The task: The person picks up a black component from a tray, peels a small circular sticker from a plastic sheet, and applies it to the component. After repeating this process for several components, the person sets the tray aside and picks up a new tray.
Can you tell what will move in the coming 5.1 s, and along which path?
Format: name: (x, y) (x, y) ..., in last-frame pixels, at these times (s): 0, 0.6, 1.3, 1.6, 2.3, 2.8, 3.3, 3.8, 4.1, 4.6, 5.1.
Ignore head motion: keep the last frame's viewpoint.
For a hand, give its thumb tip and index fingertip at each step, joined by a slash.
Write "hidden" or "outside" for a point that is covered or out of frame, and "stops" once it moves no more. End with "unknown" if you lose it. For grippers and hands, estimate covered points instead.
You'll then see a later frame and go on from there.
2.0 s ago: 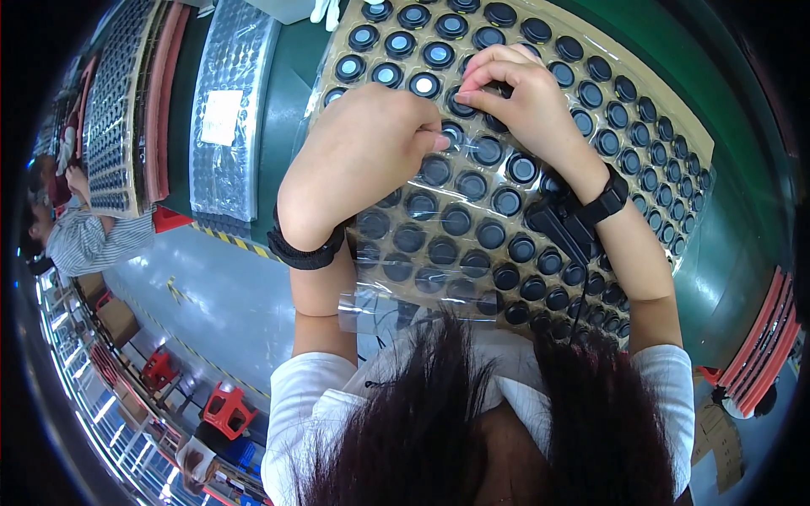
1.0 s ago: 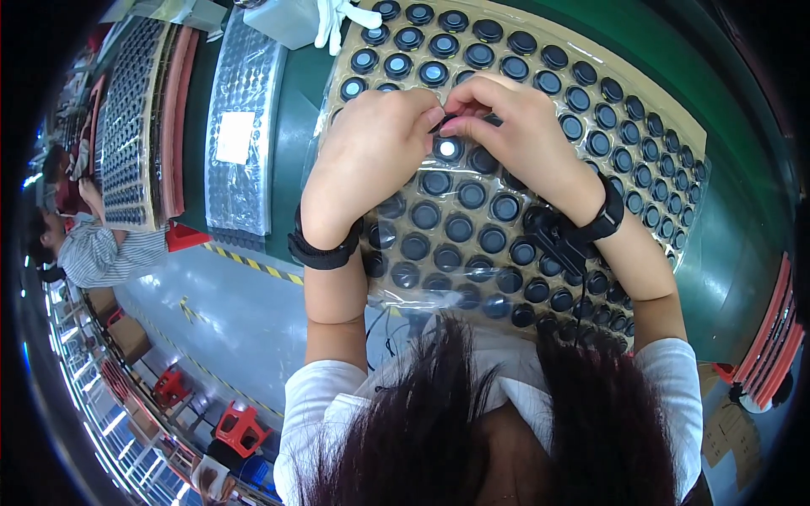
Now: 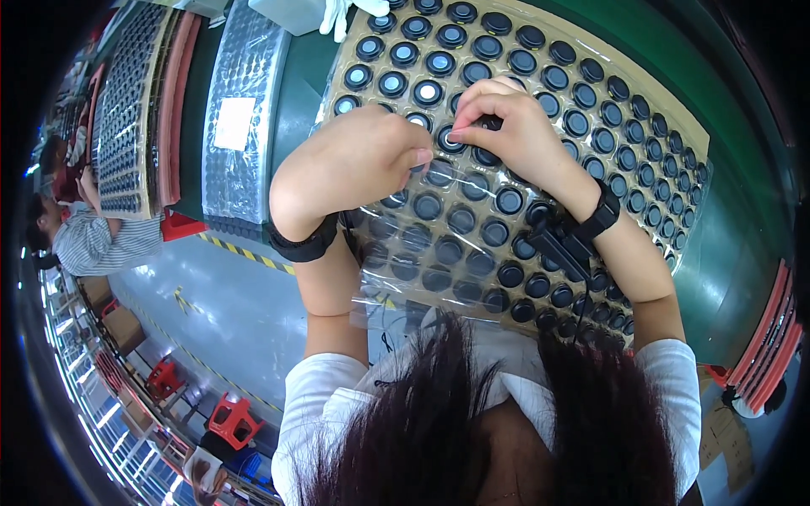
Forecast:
clear plastic backing sheet: (428, 240) (427, 241) (432, 242) (432, 246) (439, 209) (460, 216) (461, 207) (451, 190) (445, 185) (444, 178) (444, 178)
small black round sticker: hidden hidden hidden hidden (460, 102) (472, 96) (466, 87) (463, 12) stops
left hand: (418, 159)/(413, 165) (422, 154)/(415, 161) (417, 146)/(415, 156) (425, 155)/(418, 164) (434, 98)/(429, 87) (448, 97)/(445, 91) (444, 83)/(445, 82) (422, 87)/(426, 90) (415, 90)/(423, 93) stops
right hand: (458, 137)/(466, 126) (457, 137)/(467, 127) (460, 139)/(457, 120) (459, 142)/(454, 125) (479, 117)/(477, 95) (472, 106)/(475, 84) (481, 94)/(490, 85) (468, 10)/(470, 9) (468, 11)/(470, 11) unknown

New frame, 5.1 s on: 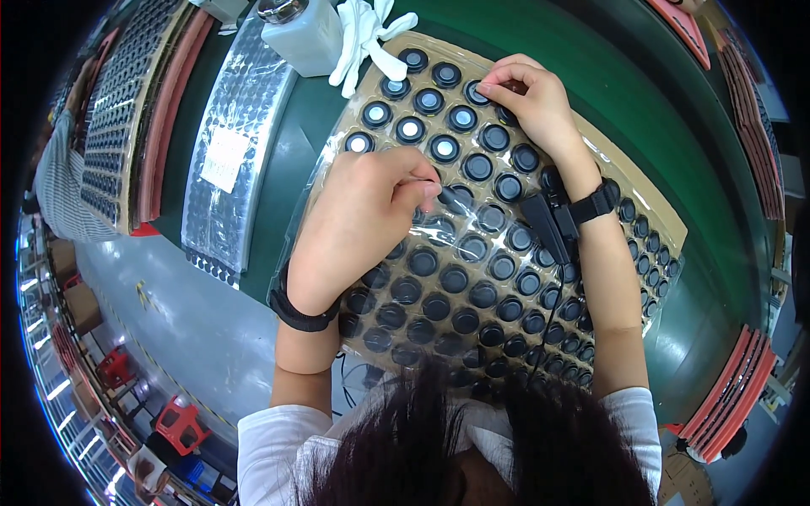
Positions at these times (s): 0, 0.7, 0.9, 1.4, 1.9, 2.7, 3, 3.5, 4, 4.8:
clear plastic backing sheet: (430, 278) (423, 283) (426, 281) (423, 287) (417, 290) (413, 289) (417, 292) (435, 279) (433, 280) (416, 288)
small black round sticker: hidden hidden (441, 181) (435, 185) (466, 114) (463, 115) (464, 118) hidden hidden hidden
small black round sticker: hidden hidden hidden hidden hidden hidden hidden (436, 167) (429, 170) (447, 143)
left hand: (414, 183)/(424, 186) (416, 179)/(421, 184) (416, 174)/(420, 178) (422, 167)/(422, 168) (428, 186)/(427, 186) (430, 190)/(427, 191) (431, 182)/(430, 182) (429, 156)/(443, 154) (418, 147)/(422, 124) (404, 181)/(406, 186)
right hand: (483, 89)/(486, 87) (469, 148)/(468, 120) (447, 194)/(448, 170) (449, 187)/(456, 177) (474, 110)/(475, 105) (468, 116)/(472, 106) (481, 120)/(483, 90) (448, 172)/(447, 147) (447, 170)/(449, 153) (453, 142)/(454, 134)

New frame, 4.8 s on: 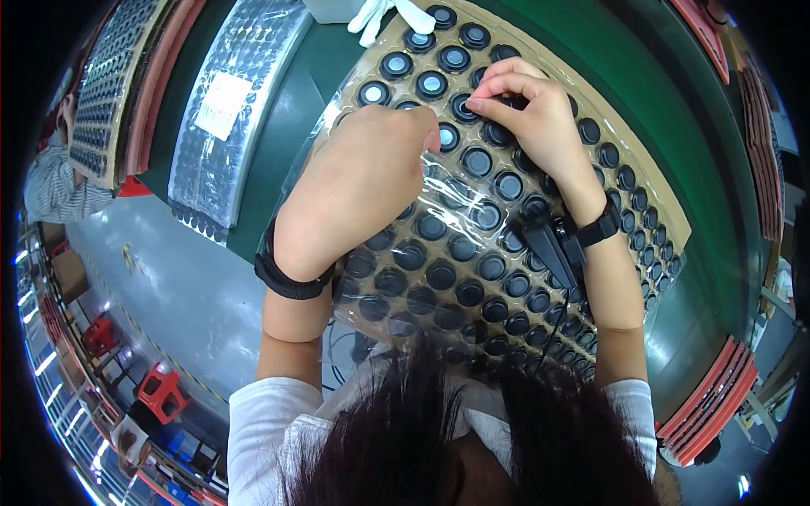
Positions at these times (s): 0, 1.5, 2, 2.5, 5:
clear plastic backing sheet: (424, 253) (403, 257) (313, 258) (323, 183) (304, 163)
left hand: (422, 135)/(422, 143) (414, 131)/(418, 147) (217, 110)/(247, 122) (168, 78)/(192, 65) (457, 183)/(468, 167)
right hand: (474, 105)/(475, 97) (482, 146)/(481, 126) (451, 196)/(451, 170) (451, 189)/(455, 163) unknown

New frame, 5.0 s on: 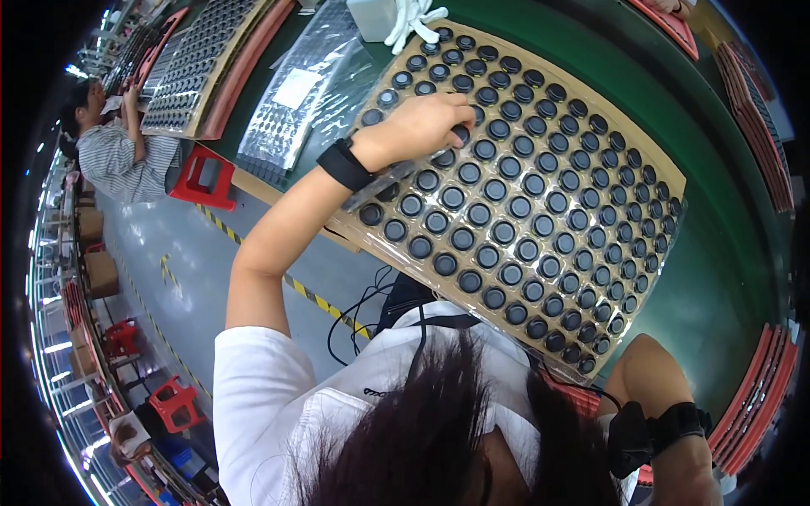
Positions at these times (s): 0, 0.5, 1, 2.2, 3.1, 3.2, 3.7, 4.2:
round black component: (459, 134) (453, 133) (453, 137) (578, 235) (581, 272) (579, 275) (578, 284) (582, 281)
left hand: (458, 140)/(465, 127) (455, 140)/(460, 127) (451, 145)/(455, 131) (570, 261)/(577, 201) (572, 302)/(592, 245) (572, 304)/(592, 249) (566, 308)/(586, 257) (570, 311)/(597, 250)

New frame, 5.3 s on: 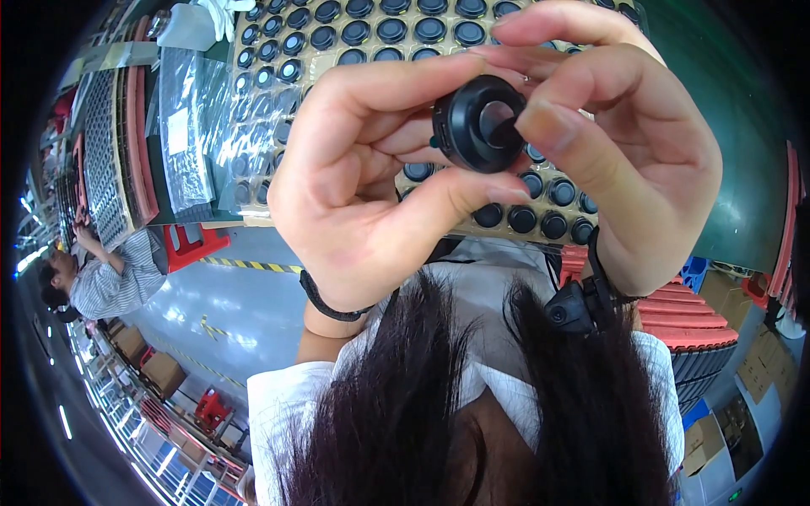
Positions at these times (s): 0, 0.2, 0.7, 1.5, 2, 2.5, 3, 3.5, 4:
clear plastic backing sheet: (247, 137) (247, 137) (247, 137) (247, 137) (247, 137) (247, 137) (219, 133) (761, 275) (627, 237)
round black component: (480, 123) (479, 124) (470, 125) (462, 88) (315, 71) (298, 97) (298, 97) hidden hidden
left hand: (535, 186)/(431, 40) (534, 183)/(431, 39) (529, 182)/(422, 38) (469, 117)/(451, 44) (317, 76)/(318, 59) (267, 86)/(233, 64) (289, 167)/(273, 157) (561, 235)/(635, 146) (430, 154)/(441, 81)
right hand: (599, 150)/(594, 104) (598, 148)/(590, 103) (555, 140)/(535, 89) (541, 38)/(483, 8) (573, 83)/(556, 28) (569, 98)/(562, 37) (500, 173)/(496, 78) (755, 258)/(768, 250) (634, 251)/(641, 252)

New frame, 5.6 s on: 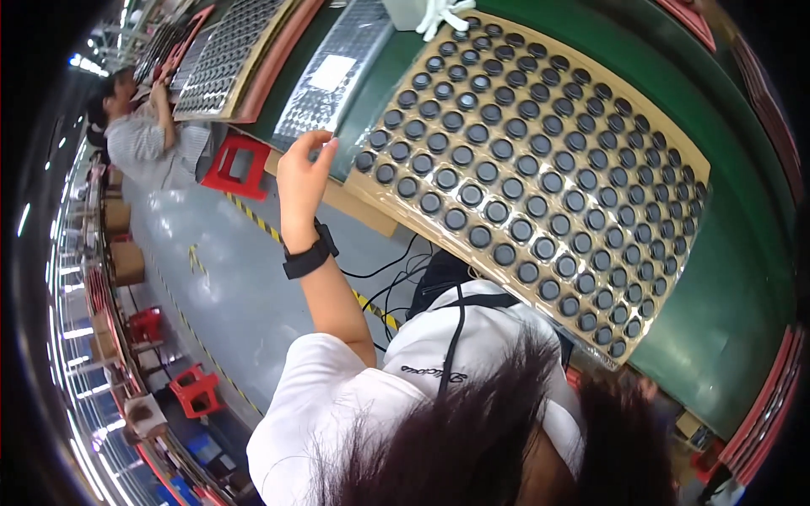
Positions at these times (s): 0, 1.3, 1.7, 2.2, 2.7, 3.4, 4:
clear sheet of black round stickers: (323, 101) (235, 147) (280, 69) (647, 91) (584, 154) (727, 251) (468, 110)
cardboard tray of black components: (532, 177) (532, 177) (532, 177) (532, 177) (532, 177) (543, 170) (512, 134)
left hand: (338, 142)/(330, 134) (150, 200)/(154, 180) (155, 13)/outside (456, 117)/(454, 92) (471, 159)/(475, 122) (397, 137)/(395, 102) (387, 139)/(402, 72)
right hand: (642, 384)/(639, 387) (662, 204)/(663, 187) (593, 181)/(624, 83) (720, 100)/(713, 75) (646, 127)/(622, 99) (773, 257)/(772, 225) (538, 137)/(542, 146)

